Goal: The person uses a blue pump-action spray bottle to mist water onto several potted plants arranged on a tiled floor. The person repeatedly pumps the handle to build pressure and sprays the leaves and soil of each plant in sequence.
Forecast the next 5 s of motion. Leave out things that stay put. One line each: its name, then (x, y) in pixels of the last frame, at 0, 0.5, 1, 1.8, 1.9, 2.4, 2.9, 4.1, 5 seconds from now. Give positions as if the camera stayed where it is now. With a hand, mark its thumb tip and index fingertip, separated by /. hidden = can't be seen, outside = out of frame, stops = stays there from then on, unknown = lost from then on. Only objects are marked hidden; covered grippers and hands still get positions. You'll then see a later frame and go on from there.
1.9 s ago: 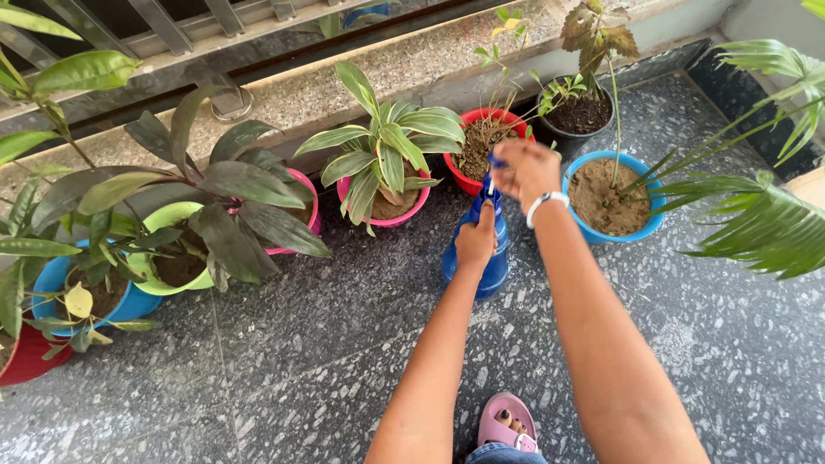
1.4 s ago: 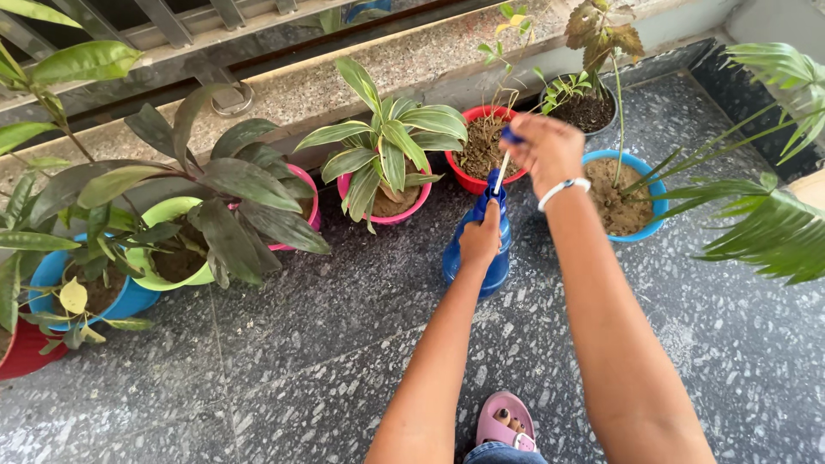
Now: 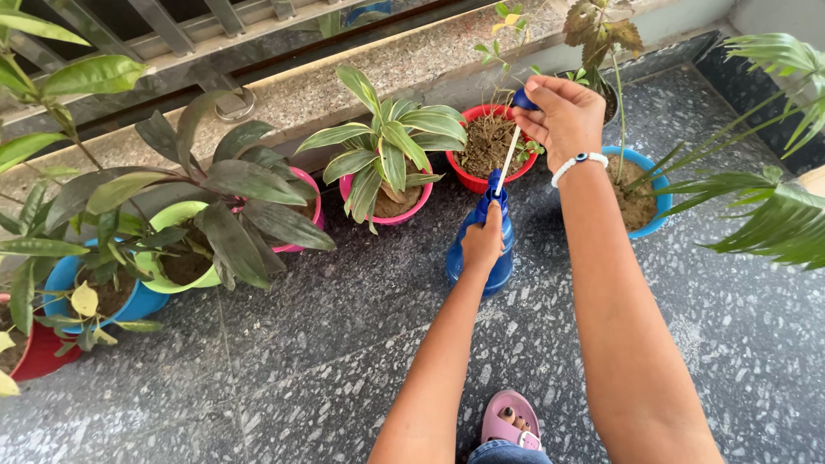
right hand: (530, 84)/(529, 82) (498, 175)/(498, 171) (535, 79)/(537, 75) (500, 174)/(502, 168) (500, 167)/(504, 160) (535, 79)/(544, 80) (507, 144)/(510, 139) (505, 106)/(517, 104) (487, 136)/(498, 129)

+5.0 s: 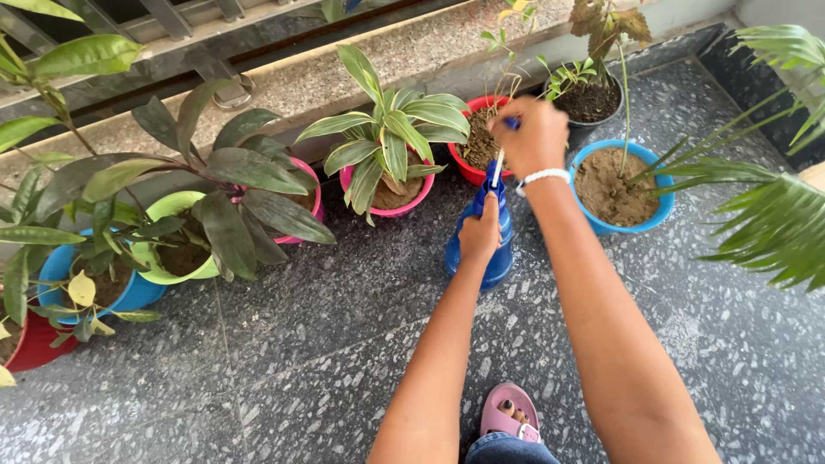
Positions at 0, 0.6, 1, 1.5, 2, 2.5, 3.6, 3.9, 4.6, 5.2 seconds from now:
right hand: (492, 126)/(503, 119) (497, 104)/(515, 100) (481, 175)/(495, 164) (499, 114)/(499, 110) (503, 91)/(517, 76) (478, 170)/(480, 164) (482, 114)/(498, 96) (475, 158)/(480, 141) (477, 143)/(491, 131) (484, 107)/(490, 91)

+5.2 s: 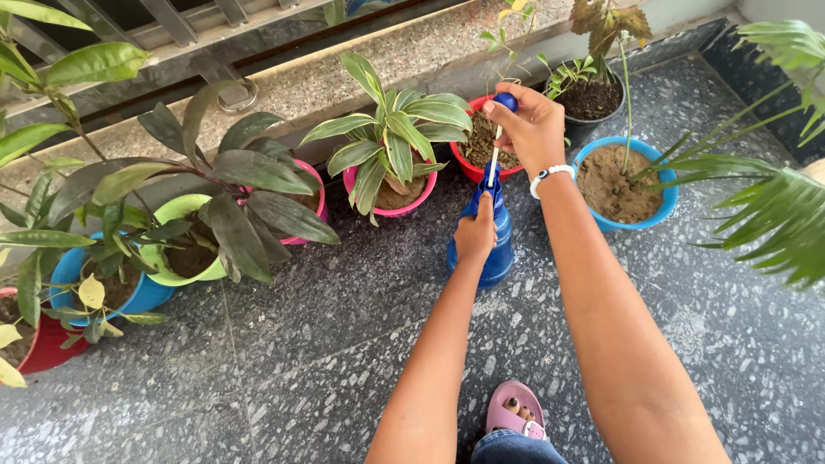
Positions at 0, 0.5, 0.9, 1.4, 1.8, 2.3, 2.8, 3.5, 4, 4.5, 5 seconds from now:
right hand: (488, 105)/(494, 90) (479, 175)/(477, 160) (483, 166)/(482, 153) (508, 80)/(506, 70) (502, 114)/(490, 107) (492, 165)/(485, 161) (513, 90)/(506, 86) (499, 155)/(490, 150) (498, 148)/(491, 146) (506, 83)/(501, 85) (505, 159)/(498, 156)

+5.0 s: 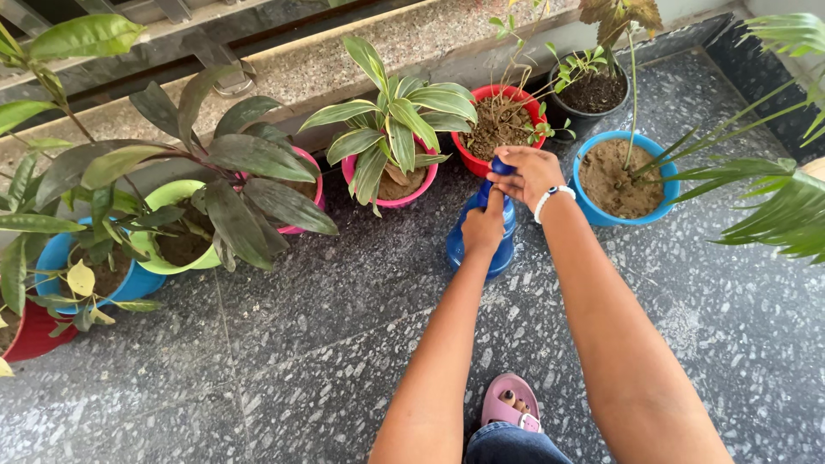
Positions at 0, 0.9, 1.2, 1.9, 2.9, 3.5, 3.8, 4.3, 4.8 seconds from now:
blue pump spray bottle: (486, 222) (486, 223) (485, 223) (480, 223) (416, 236) stops
left hand: (498, 185)/(502, 224) (497, 186)/(502, 224) (496, 185)/(503, 224) (484, 187)/(495, 223) (423, 197)/(433, 220) (407, 194)/(423, 223) stops
right hand: (505, 152)/(498, 149) (525, 64)/(519, 68) (516, 87)/(510, 87) (488, 155)/(481, 152) (401, 99)/(396, 95) (403, 177)/(397, 171) (404, 174)/(400, 171) (384, 89)/(379, 86) (391, 131)/(383, 127)

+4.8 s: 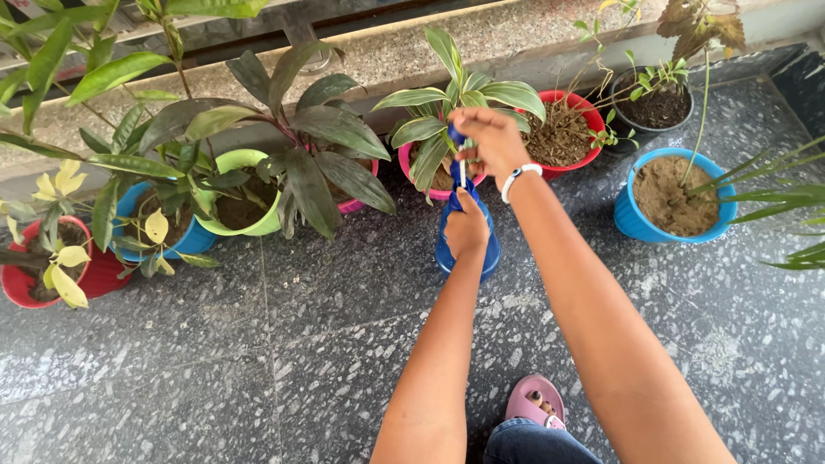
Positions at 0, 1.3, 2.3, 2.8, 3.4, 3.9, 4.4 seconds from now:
right hand: (459, 121)/(452, 116) (468, 77)/(463, 73) (452, 171)/(447, 166) (454, 99)/(449, 94) (458, 119)/(451, 116) (465, 170)/(457, 167) (467, 118)/(461, 116)

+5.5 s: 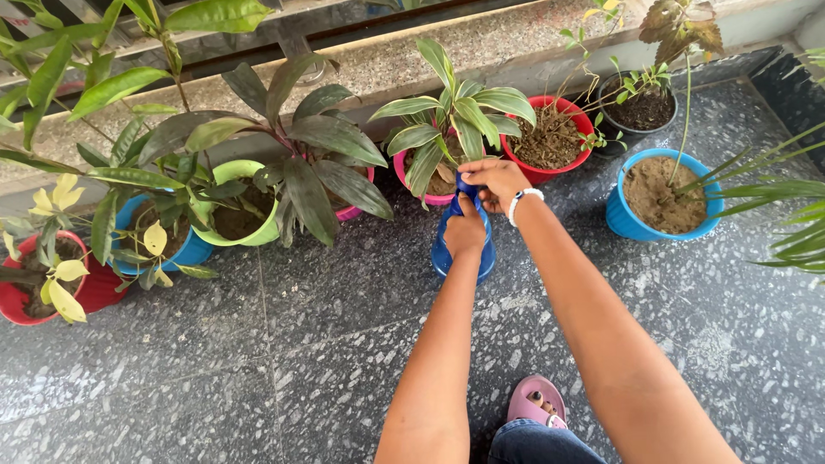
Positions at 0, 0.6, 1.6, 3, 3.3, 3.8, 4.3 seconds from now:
blue pump spray bottle: (463, 228) (459, 236) (595, 246) (616, 235) (613, 235) (617, 234) (588, 215)
left hand: (463, 193)/(465, 224) (469, 189)/(470, 213) (662, 229)/(619, 241) (654, 236)/(631, 232) (654, 237)/(628, 233) (658, 237)/(632, 231) (657, 216)/(616, 206)
right hand: (465, 177)/(459, 169) (475, 183)/(476, 210) (635, 223)/(607, 234) (636, 221)/(620, 235) (633, 221)/(621, 236) (638, 219)/(621, 238) (637, 197)/(603, 225)

